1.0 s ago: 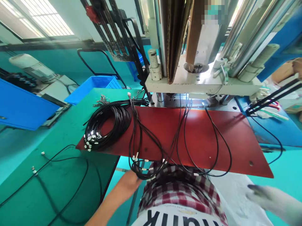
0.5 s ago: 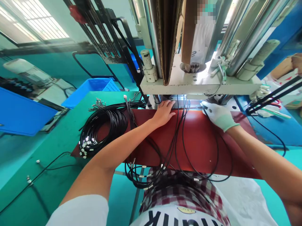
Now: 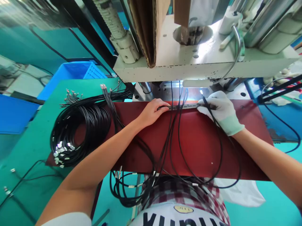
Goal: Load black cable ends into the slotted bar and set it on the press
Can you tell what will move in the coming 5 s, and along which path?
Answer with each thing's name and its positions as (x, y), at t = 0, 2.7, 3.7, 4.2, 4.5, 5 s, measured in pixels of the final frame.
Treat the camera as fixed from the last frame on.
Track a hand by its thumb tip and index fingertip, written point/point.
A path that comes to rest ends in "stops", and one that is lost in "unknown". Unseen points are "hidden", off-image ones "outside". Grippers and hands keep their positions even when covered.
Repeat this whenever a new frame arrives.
slotted metal bar: (185, 107) (184, 112) (184, 112) (189, 112) (141, 118) (170, 138)
bunch of black cables: hidden (87, 102) outside (171, 210) (174, 205) (160, 210)
left hand: (168, 108)/(170, 107) (51, 112)/(53, 108) outside (173, 115)/(172, 111) (131, 128)/(128, 123) (167, 145)/(163, 150)

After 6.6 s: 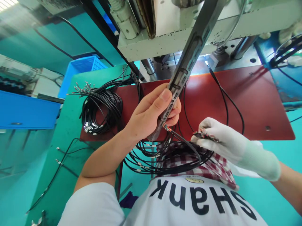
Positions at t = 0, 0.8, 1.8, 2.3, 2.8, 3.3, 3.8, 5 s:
slotted metal bar: (183, 72) (174, 119) (180, 98) (178, 116) (174, 118) (178, 111) (178, 116) (182, 113)
bunch of black cables: (177, 160) (175, 164) (171, 162) (177, 161) (172, 165) (171, 164) (174, 162) (176, 162)
left hand: (178, 90)/(173, 107) (170, 122)/(167, 131) (178, 111)/(175, 120) (175, 123)/(173, 132) (171, 125)/(169, 134) (176, 122)/(175, 130) (177, 121)/(178, 128) (177, 125)/(175, 131)
right hand: (197, 144)/(199, 144) (189, 138)/(187, 132) (175, 126)/(182, 132) (188, 130)/(191, 124) (185, 140)/(183, 137) (178, 132)/(183, 139) (181, 133)/(187, 138) (190, 133)/(191, 129)

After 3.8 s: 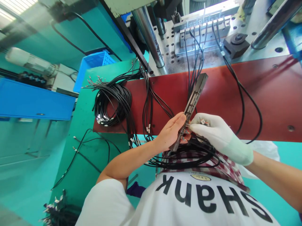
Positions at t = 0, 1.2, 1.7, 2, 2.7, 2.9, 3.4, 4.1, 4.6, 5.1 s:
slotted metal bar: (190, 110) (195, 106) (193, 109) (196, 107) (198, 108) stops
bunch of black cables: (184, 156) (186, 156) (184, 156) (184, 156) (186, 156) (186, 157) (186, 154) (181, 169) (180, 162) (181, 160)
left hand: (189, 114)/(188, 123) (189, 118)/(185, 125) (189, 118)/(187, 125) (192, 121)/(185, 126) (191, 121)/(187, 127) (192, 123)/(187, 129) (190, 121)/(188, 125) (188, 120)/(183, 126) (190, 119)/(186, 127) (191, 119)/(187, 126)
right hand: (193, 127)/(198, 133) (202, 128)/(203, 124) (195, 123)/(201, 133) (195, 125)/(201, 132) (203, 122)/(205, 131) (199, 122)/(204, 131) (280, 110)/(258, 103) unknown

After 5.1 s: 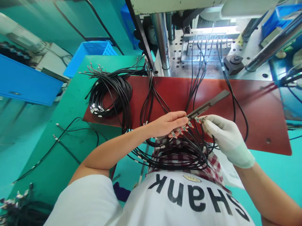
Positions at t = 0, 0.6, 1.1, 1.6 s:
slotted metal bar: (198, 111) (198, 111) (197, 110) (242, 106)
bunch of black cables: (177, 156) (178, 156) (177, 158) (191, 152)
left hand: (192, 119)/(186, 125) (190, 119)/(184, 125) (195, 118)/(185, 123) (224, 83)/(244, 84)
right hand: (204, 121)/(201, 125) (202, 117)/(207, 125) (209, 113)/(208, 117) (269, 117)/(269, 108)

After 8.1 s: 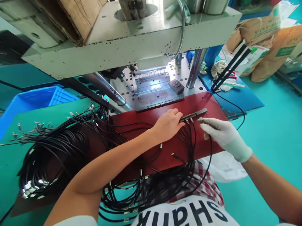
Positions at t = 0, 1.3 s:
slotted metal bar: (188, 117) (187, 110)
bunch of black cables: (165, 185) (171, 179)
single black cable: (210, 154) (194, 138)
left hand: (183, 124)/(182, 120) (176, 116)/(182, 106)
right hand: (202, 126)/(199, 120) (187, 110)/(187, 120)

